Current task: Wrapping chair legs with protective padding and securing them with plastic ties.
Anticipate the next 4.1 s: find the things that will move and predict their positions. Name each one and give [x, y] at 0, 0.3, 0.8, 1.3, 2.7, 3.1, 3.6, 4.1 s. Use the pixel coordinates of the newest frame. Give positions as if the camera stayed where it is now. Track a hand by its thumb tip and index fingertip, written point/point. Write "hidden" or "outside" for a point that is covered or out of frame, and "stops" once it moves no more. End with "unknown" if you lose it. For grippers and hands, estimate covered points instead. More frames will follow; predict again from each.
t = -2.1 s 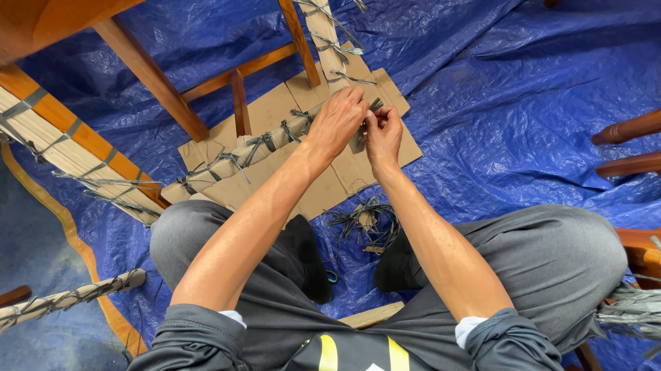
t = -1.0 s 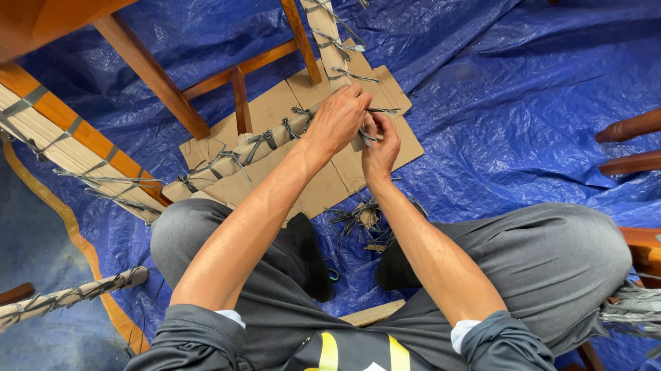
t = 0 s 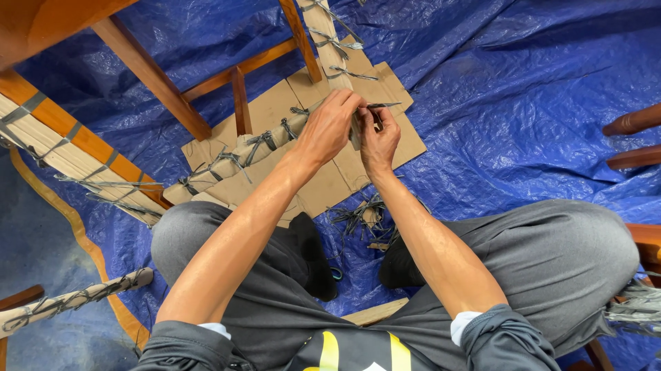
gray plastic tie: [368, 107] [363, 105] [364, 100] [369, 100] [368, 110] [366, 114] [367, 119] [371, 123]
left hand: [351, 117]/[359, 109] [344, 121]/[350, 115] [356, 118]/[355, 113] [366, 94]/[370, 85] [354, 111]/[352, 113] [352, 110]/[351, 101] [354, 103]/[353, 103] [356, 101]/[358, 98]

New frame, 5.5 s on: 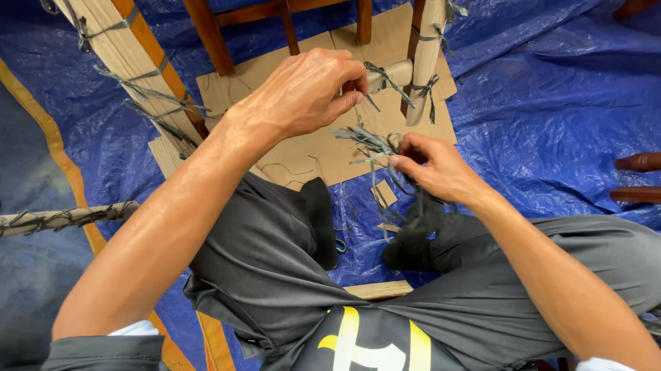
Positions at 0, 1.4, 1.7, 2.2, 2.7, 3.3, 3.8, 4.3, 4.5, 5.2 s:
bundle of gray plastic ties: [398, 165] [404, 142] [390, 153] [383, 167] [379, 182] [416, 194] stops
gray plastic tie: [370, 101] [377, 80] [375, 90] [368, 92] [359, 82] [405, 87] [474, 157] [421, 104] [425, 103] [445, 136]
left hand: [359, 96]/[357, 91] [362, 41]/[349, 42] [361, 39]/[349, 40] [342, 13]/[330, 17] outside [387, 56]/[372, 56] [407, 132]/[407, 129] [384, 105]/[384, 103] [381, 101]/[380, 101] [396, 124]/[392, 126]
right hand: [390, 162]/[398, 165] [405, 145]/[413, 146] [391, 157]/[399, 158] [383, 174]/[389, 176] [383, 188]/[389, 186] [408, 131]/[429, 86] [494, 80]/[484, 81] [423, 95]/[419, 91] [428, 96]/[428, 98] [459, 130]/[441, 123]

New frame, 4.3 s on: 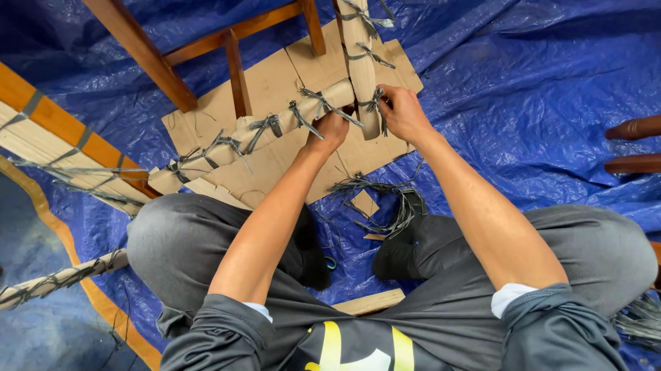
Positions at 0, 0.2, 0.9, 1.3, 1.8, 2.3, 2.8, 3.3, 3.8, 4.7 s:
gray plastic tie: [382, 108] [385, 108] [403, 145] [361, 140] [369, 137] [369, 139] [372, 128] [374, 122] [371, 131] [371, 138]
left hand: [348, 114]/[348, 111] [341, 113]/[341, 111] [349, 140]/[348, 142] [366, 162]/[363, 162] [370, 146]/[366, 147] [366, 138]/[361, 134] [342, 127]/[349, 129] [327, 116]/[331, 118] [356, 124]/[352, 127] [364, 127]/[368, 135]
right hand: [379, 101]/[375, 97] [383, 103]/[385, 104] [414, 137]/[396, 132] [380, 138]/[379, 132] [374, 147]/[369, 139] [378, 145]/[373, 138] [392, 122]/[398, 124] [424, 107]/[438, 99] [382, 124]/[385, 129] [370, 147]/[366, 155]

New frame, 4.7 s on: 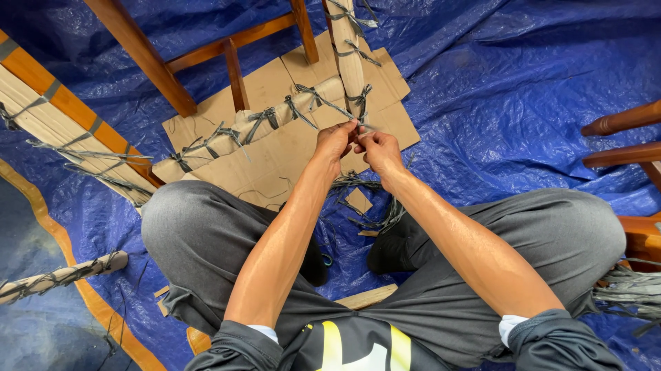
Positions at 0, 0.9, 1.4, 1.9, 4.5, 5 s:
wooden chair with padded legs: [200, 54] [200, 54] [200, 54] [200, 54] [206, 23] [201, 38]
gray plastic tie: [360, 130] [363, 122] [361, 122] [360, 121] [338, 136] [338, 136]
left hand: [354, 120]/[358, 128] [356, 122]/[350, 123] [356, 121]/[350, 123] [341, 118]/[337, 118] [194, 201]/[174, 207] [214, 231]/[167, 219]
right hand: [360, 138]/[356, 145] [364, 120]/[360, 126] [366, 114]/[362, 125] [380, 118]/[378, 123] unknown

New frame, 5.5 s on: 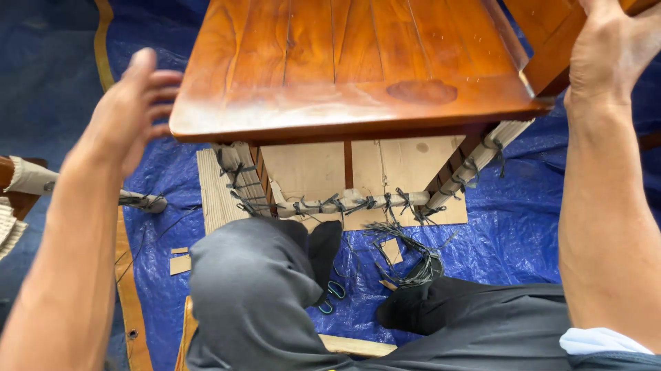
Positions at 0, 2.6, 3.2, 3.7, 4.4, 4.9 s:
wooden chair with padded legs: [356, 88] hidden hidden [348, 136] [368, 95] [375, 97]
narrow cardboard strip: hidden [269, 183] [215, 218] hidden hidden hidden
left hand: [146, 55]/[185, 77] [293, 217]/[279, 220] [225, 252]/[220, 258] [229, 219]/[227, 220] [218, 166]/[219, 157] [224, 157]/[228, 151]

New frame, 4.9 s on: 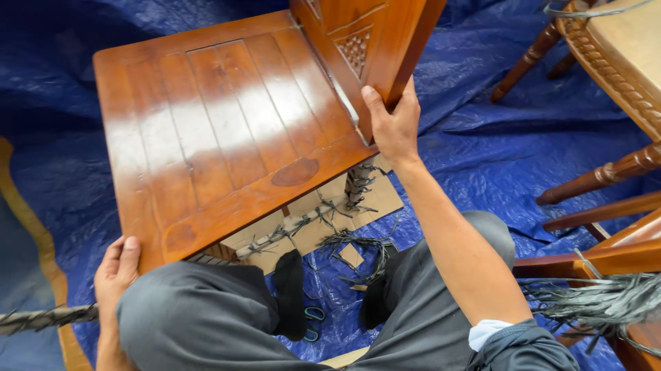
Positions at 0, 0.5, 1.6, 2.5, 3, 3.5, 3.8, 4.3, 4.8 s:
wooden chair with padded legs: [248, 139] [262, 124] [246, 148] [254, 140] [225, 110] stops
left hand: [129, 242]/[135, 235] [145, 236]/[140, 222] [227, 143]/[207, 117] [275, 191]/[244, 161] unknown
right hand: [368, 88]/[380, 71] [371, 89]/[386, 68] [369, 92]/[375, 88] [424, 54]/[430, 46] unknown

